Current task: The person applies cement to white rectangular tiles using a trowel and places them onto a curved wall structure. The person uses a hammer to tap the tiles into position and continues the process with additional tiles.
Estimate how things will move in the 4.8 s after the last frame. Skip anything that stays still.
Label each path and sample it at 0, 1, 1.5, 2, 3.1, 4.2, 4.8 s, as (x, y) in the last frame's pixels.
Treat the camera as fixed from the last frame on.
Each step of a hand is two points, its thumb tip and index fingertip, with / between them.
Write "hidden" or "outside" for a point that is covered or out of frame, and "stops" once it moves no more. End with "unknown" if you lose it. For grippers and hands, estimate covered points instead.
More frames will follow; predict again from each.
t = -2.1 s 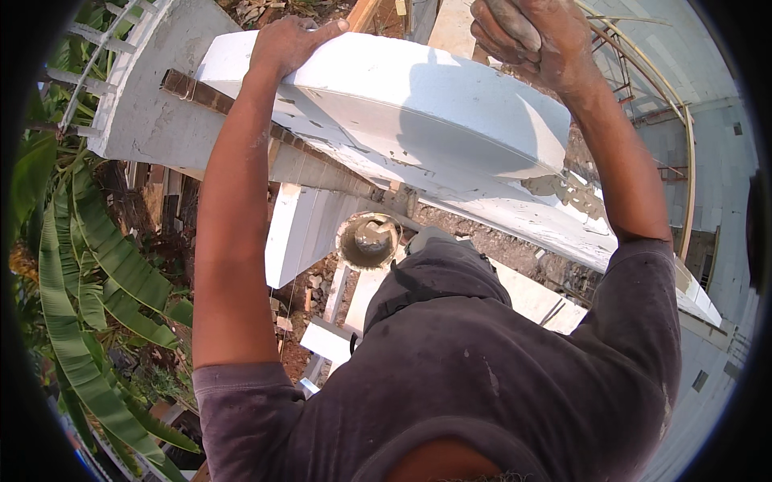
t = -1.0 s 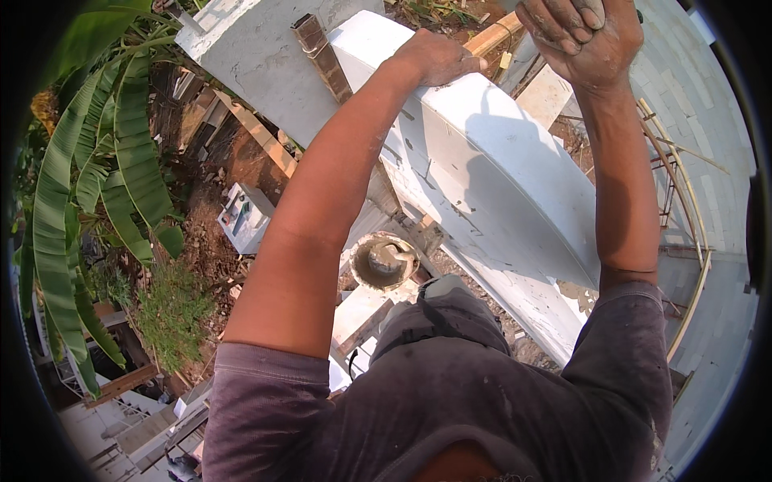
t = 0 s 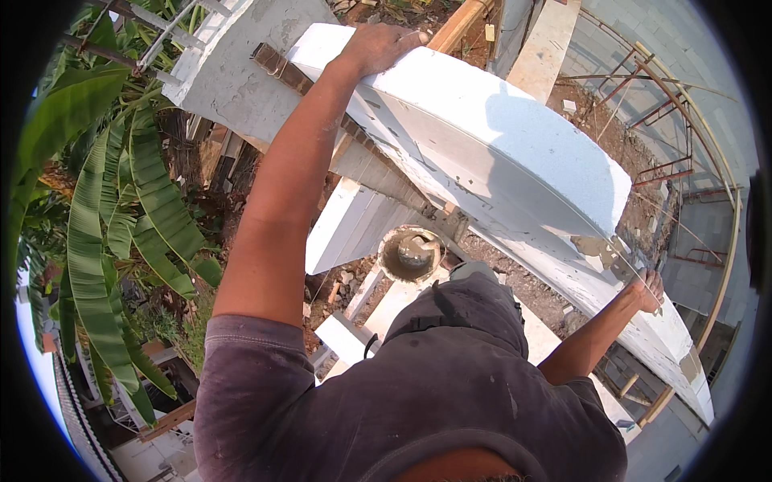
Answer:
cement-crusted bucket: (409, 254) (409, 254) (409, 254) (409, 254) (387, 335) (472, 318) (470, 300)
pointed trowel with wooden handle: (423, 247) (423, 247) (423, 247) (419, 246) (422, 326) (591, 313) (669, 324)
left hand: (424, 40)/(405, 37) (319, 115)/(301, 92) (435, 372)/(439, 376) (431, 274)/(433, 281) (394, 356)/(383, 352) (447, 349)/(434, 340) (449, 316)/(430, 301)
right hand: (655, 277)/(648, 275) (524, 291)/(524, 301) (449, 243)/(448, 240) (435, 244)/(434, 240) (439, 330)/(428, 320) (613, 339)/(600, 315) (663, 354)/(670, 334)

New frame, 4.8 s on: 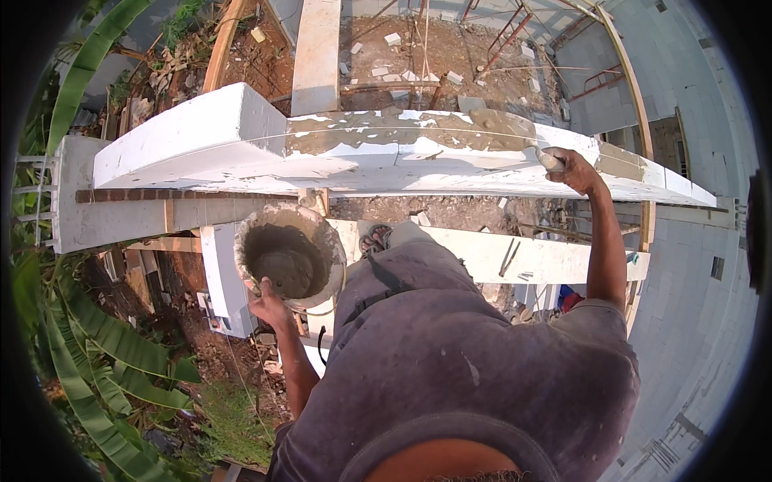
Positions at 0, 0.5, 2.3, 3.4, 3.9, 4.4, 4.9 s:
cement-crusted bucket: (288, 255) (292, 252) (372, 253) (393, 228) (354, 261) (366, 273) (419, 257)
pointed trowel with wooden handle: (525, 145) (564, 150) (583, 156) (419, 258) (492, 190) (598, 159) (612, 162)
left hand: (265, 278)/(253, 275) (271, 273)/(259, 268) (351, 273)/(352, 278) (385, 256)/(367, 247) (333, 298)/(327, 297) (347, 300)/(340, 303) (410, 293)/(406, 296)
right hand: (549, 178)/(544, 154) (570, 189)/(573, 165) (594, 178)/(592, 159) (446, 261)/(433, 251) (528, 210)/(513, 198) (610, 184)/(611, 168) (614, 182)/(617, 165)

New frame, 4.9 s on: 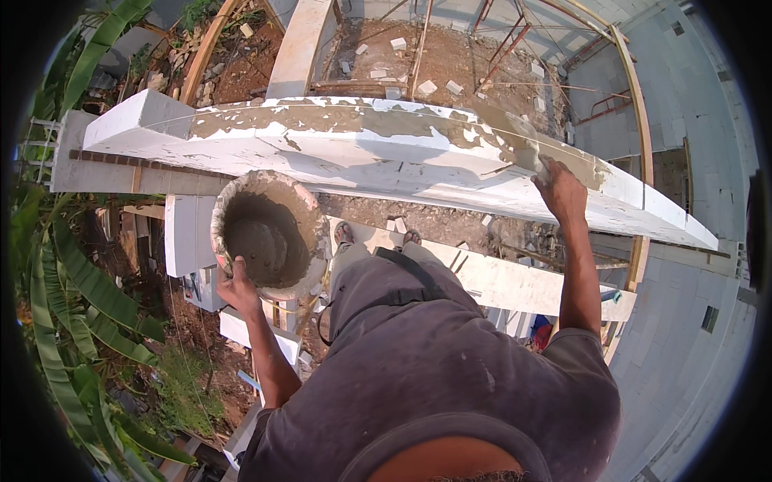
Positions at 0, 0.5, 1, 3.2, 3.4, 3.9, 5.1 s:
cement-crusted bucket: (269, 234) (289, 248) (289, 243) (359, 249) (368, 252) (377, 233) (385, 244)
pointed trowel with wooden handle: (525, 151) (521, 164) (517, 169) (555, 166) (495, 173) (396, 268) (501, 182)
left hand: (237, 259)/(238, 263) (261, 277)/(259, 275) (264, 258)/(262, 258) (335, 274)/(331, 272) (347, 276)/(332, 267) (372, 259)/(353, 253) (363, 268)/(349, 260)
right hand: (532, 179)/(542, 159) (529, 181)/(535, 181) (513, 197)/(528, 199) (569, 184)/(572, 161) (527, 204)/(525, 179) (426, 283)/(411, 270) (536, 215)/(532, 192)

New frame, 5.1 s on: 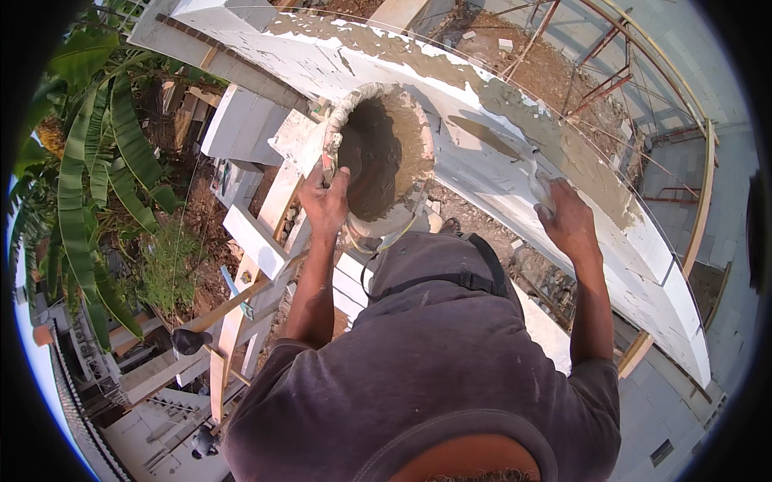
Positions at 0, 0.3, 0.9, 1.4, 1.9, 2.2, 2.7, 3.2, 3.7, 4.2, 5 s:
cement-crusted bucket: (374, 160) (372, 148) (348, 137) (320, 138) (308, 151) (344, 153) (339, 166) (359, 152) (359, 153) (362, 152) (346, 145)
pointed trowel with wooden handle: (516, 157) (388, 152) (369, 133) (357, 107) (365, 211) (361, 178) (598, 191) (627, 213) (642, 223) (542, 167) (407, 104)
left hand: (342, 171)/(336, 161) (346, 174)/(333, 156) (329, 172)/(313, 159) (324, 188)/(309, 170) (334, 214)/(313, 190) (320, 213)/(301, 200) (294, 189)/(284, 178) (310, 166)/(305, 160) (316, 163)/(311, 159) (325, 168)/(316, 156) (339, 181)/(326, 159)
right hand: (542, 208)/(546, 181) (412, 182)/(405, 165) (396, 165)/(388, 145) (384, 146)/(377, 125) (365, 238)/(360, 216) (391, 220)/(381, 200) (602, 234)/(603, 219) (626, 251)/(637, 236) (632, 261)/(644, 252) (556, 220)/(563, 195) (416, 142)/(429, 131)

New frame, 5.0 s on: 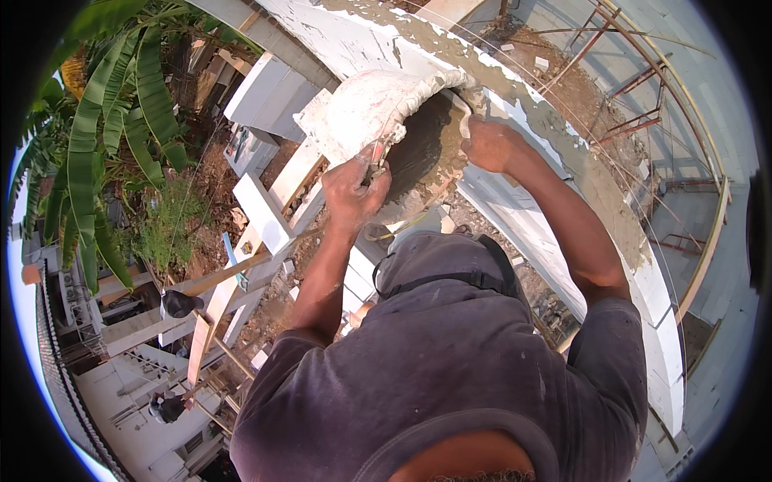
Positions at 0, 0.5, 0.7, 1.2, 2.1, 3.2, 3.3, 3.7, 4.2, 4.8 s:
cement-crusted bucket: (401, 136) (417, 133) (388, 136) (372, 159) (396, 148) (373, 127) (370, 123) (356, 129) (361, 127) (364, 138)
pointed trowel with wooden handle: (460, 108) (420, 196) (416, 192) (616, 219) (645, 278) (597, 234) (599, 221) (622, 242) (608, 265) (508, 221)
left hand: (385, 171)/(377, 146) (400, 179)/(396, 148) (390, 178)/(378, 156) (329, 166)/(317, 153) (354, 145)/(348, 141) (336, 120)/(330, 121) (333, 113)/(328, 115) (323, 123)/(319, 123) (327, 118)/(325, 118) (328, 131)/(327, 129)
right hand: (462, 148)/(474, 139) (435, 203)/(424, 216) (438, 196)/(417, 218) (610, 269)/(603, 251) (631, 292)/(627, 291) (600, 248)/(579, 247) (603, 227)/(584, 238) (624, 247)/(606, 253) (578, 264)/(584, 270) (500, 255)/(514, 247)

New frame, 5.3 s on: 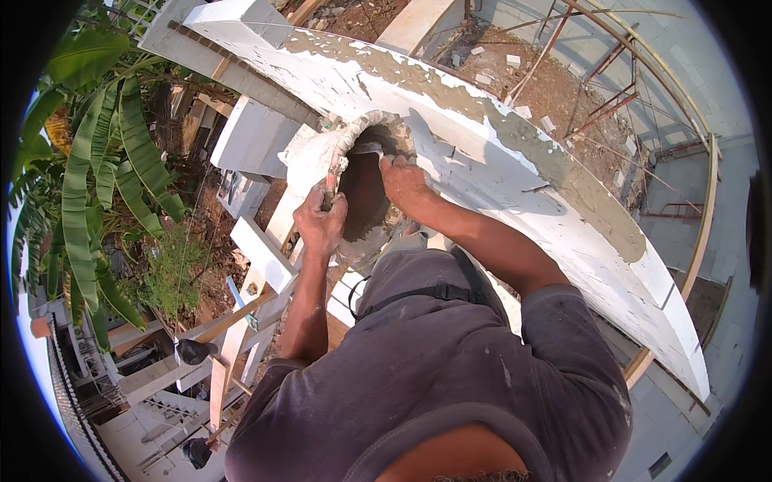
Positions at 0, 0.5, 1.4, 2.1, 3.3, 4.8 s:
cement-crusted bucket: (356, 181) (356, 154) (293, 206) (233, 193) (223, 230) (165, 263)
pointed trowel with wooden handle: (375, 149) (366, 196) (360, 188) (246, 230) (232, 208) (201, 246)
left hand: (338, 196)/(329, 180) (319, 186)/(310, 175) (264, 234)/(253, 226) (222, 229)/(213, 223) (204, 277)/(188, 268) (178, 290)/(169, 296)
right hand: (388, 177)/(390, 163) (413, 219)/(391, 222) (394, 221)/(392, 199) (270, 218)/(250, 208) (270, 203)/(255, 200) (215, 239)/(205, 231)

